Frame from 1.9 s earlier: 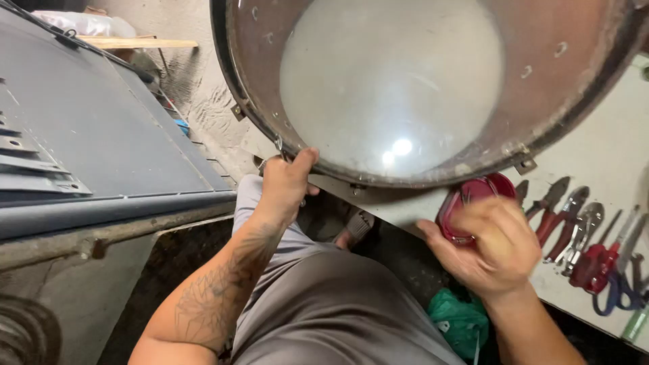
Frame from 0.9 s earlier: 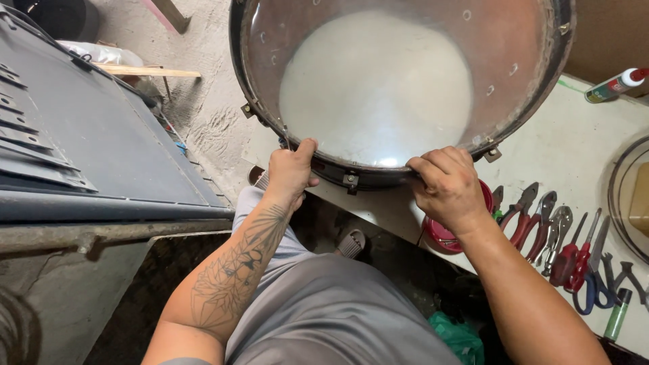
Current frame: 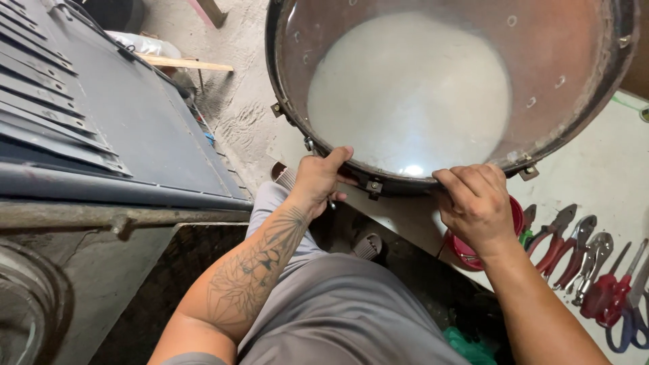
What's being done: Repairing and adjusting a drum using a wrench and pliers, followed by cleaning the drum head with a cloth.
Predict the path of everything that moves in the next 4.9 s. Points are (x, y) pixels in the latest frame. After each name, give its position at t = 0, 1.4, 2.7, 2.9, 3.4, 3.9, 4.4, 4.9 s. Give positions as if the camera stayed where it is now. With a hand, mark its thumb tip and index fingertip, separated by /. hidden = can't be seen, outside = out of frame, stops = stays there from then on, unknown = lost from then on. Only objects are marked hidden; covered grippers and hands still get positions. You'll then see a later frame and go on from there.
small silver combination wrench: (312, 149) (314, 158) (354, 217) (380, 226) (396, 225) (368, 194) (367, 225) (379, 228)
left hand: (355, 148)/(349, 167) (344, 163)/(343, 177) (363, 210)/(364, 211) (382, 209)/(383, 211) (388, 204)/(390, 206) (370, 205)/(369, 204) (375, 208)/(375, 206) (383, 205)/(385, 207)
right hand: (447, 185)/(436, 174) (433, 172)/(408, 171) (430, 177)/(406, 169) (432, 174)/(410, 170) (432, 167)/(409, 172) (431, 165)/(412, 175) stops

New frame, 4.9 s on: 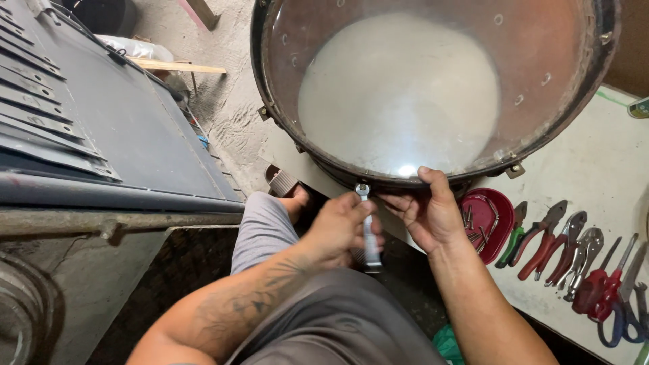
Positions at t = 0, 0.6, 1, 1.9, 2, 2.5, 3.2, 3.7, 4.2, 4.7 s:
small silver combination wrench: (368, 227) (351, 227) (386, 223) (359, 224) (372, 225) (357, 190) (384, 227) (358, 186) (371, 228) (357, 188)
left hand: (371, 204)/(374, 206) (363, 210)/(365, 214) (376, 197)/(389, 202) (364, 207)/(366, 207) (372, 205)/(374, 208) (352, 196)/(354, 196) (376, 205)/(384, 208) (352, 186)/(342, 182) (370, 207)/(373, 210) (353, 189)/(349, 193)

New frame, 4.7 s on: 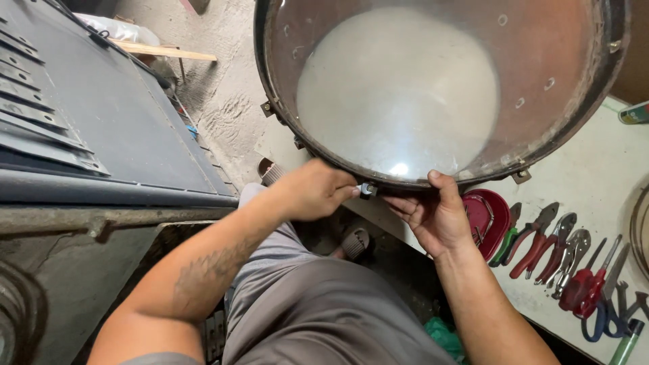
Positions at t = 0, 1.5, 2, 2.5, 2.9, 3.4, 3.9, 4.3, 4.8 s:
black drum with clear head: (432, 83) (429, 79) (433, 78) (430, 81) (433, 79) (431, 81) (433, 81) (430, 93) (388, 117)
small silver combination wrench: (361, 190) (370, 230) (362, 189) (375, 229) (362, 194) (358, 226) (363, 193) (337, 195) (221, 72)
left hand: (357, 191)/(352, 194) (371, 210)/(376, 215) (358, 190)/(352, 192) (372, 204)/(381, 211) (363, 198)/(366, 207) (366, 207)/(369, 211) (364, 196)/(363, 211) (344, 201)/(322, 192) (245, 66)/(237, 69)
right hand: (432, 175)/(403, 179) (430, 174)/(401, 178) (430, 173)/(401, 176) (430, 173)/(401, 178) (430, 173)/(401, 176) (430, 175)/(400, 179) (430, 176)/(402, 178) (432, 177)/(404, 177) (432, 197)/(417, 214)

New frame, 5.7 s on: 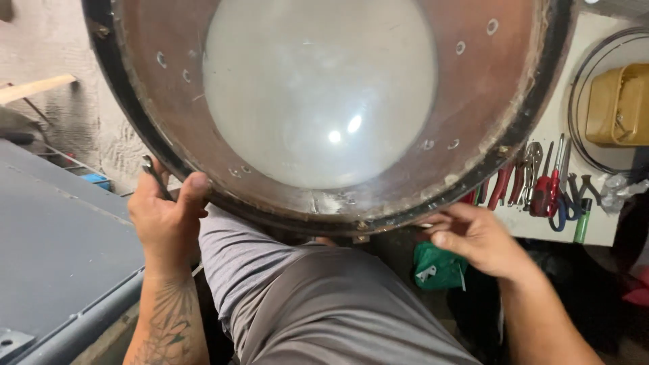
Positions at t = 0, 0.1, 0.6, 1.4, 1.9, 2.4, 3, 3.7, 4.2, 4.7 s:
black drum with clear head: (327, 103) (330, 96) (353, 87) (357, 107) (357, 107) (357, 107) (357, 107) (357, 107) (389, 86) (388, 73)
small silver combination wrench: (158, 180) (167, 197) (317, 243) (289, 259) (274, 240) (242, 248) (223, 251) (338, 246) (356, 242) (361, 243)
left hand: (197, 172)/(185, 165) (212, 187)/(187, 169) (318, 232)/(312, 222) (290, 261)/(280, 260) (285, 250)/(270, 261) (247, 258)/(238, 258) (229, 259)/(222, 258) (332, 258)/(337, 243) (348, 250)/(346, 234) (360, 252)/(357, 239)
right hand: (438, 236)/(419, 225) (478, 210)/(487, 198) (437, 210)/(445, 198) (515, 180)/(549, 158) (436, 240)/(441, 243) (424, 316)/(421, 314) (413, 306)/(419, 301) (426, 248)/(431, 238) (447, 244)/(454, 231) (439, 235)/(445, 220)

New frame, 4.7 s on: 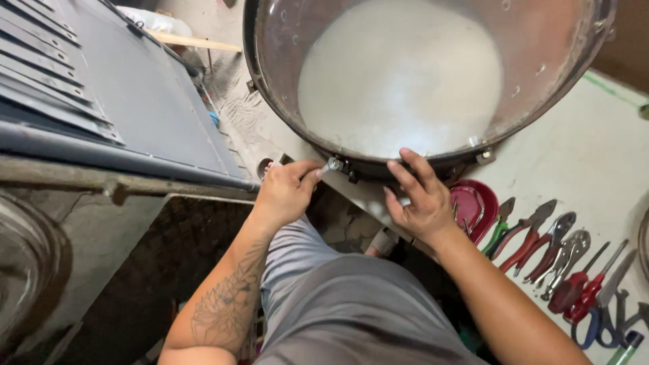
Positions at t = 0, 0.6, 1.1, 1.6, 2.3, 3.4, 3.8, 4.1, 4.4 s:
black drum with clear head: (421, 76) (410, 57) (392, 51) (394, 63) (397, 74) (416, 84) (423, 74) (424, 69) (427, 65)
small silver combination wrench: (327, 168) (327, 166) (325, 165) (325, 165) (327, 168) (326, 193) (350, 201) (365, 199) (315, 181)
left hand: (321, 172)/(326, 166) (316, 165)/(321, 164) (320, 168)/(323, 163) (321, 171)/(321, 159) (320, 172)/(323, 161) (326, 192)/(328, 181) (351, 180)/(357, 186) (361, 183)/(374, 191) (318, 188)/(319, 177)
right hand: (386, 188)/(388, 164) (389, 188)/(387, 167) (402, 189)/(394, 169) (400, 189)/(394, 170) (398, 189)/(393, 172) (392, 192)/(388, 186) (386, 194)/(384, 186) (394, 191)/(387, 186) (393, 189)/(387, 183)

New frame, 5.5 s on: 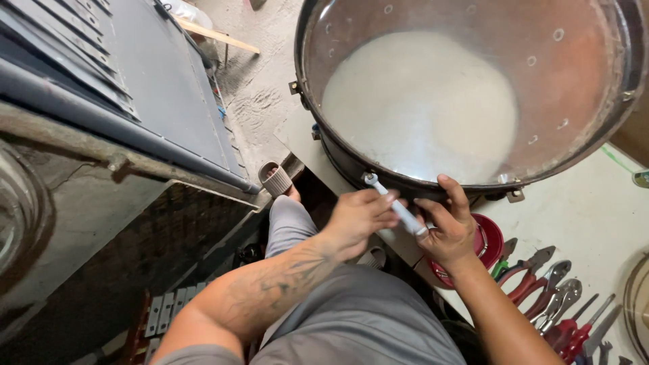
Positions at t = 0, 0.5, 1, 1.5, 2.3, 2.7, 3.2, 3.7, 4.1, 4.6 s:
small silver combination wrench: (396, 206) (355, 186) (359, 180) (405, 206) (360, 186) (402, 209) (358, 182) (404, 201) (357, 183) (405, 202)
left hand: (395, 195)/(397, 197) (350, 198)/(350, 188) (351, 180)/(354, 179) (403, 194)/(406, 200) (358, 192)/(362, 195) (398, 196)/(403, 200) (351, 183)/(351, 180) (396, 187)/(403, 192) (353, 184)/(353, 184) (397, 188)/(405, 193)

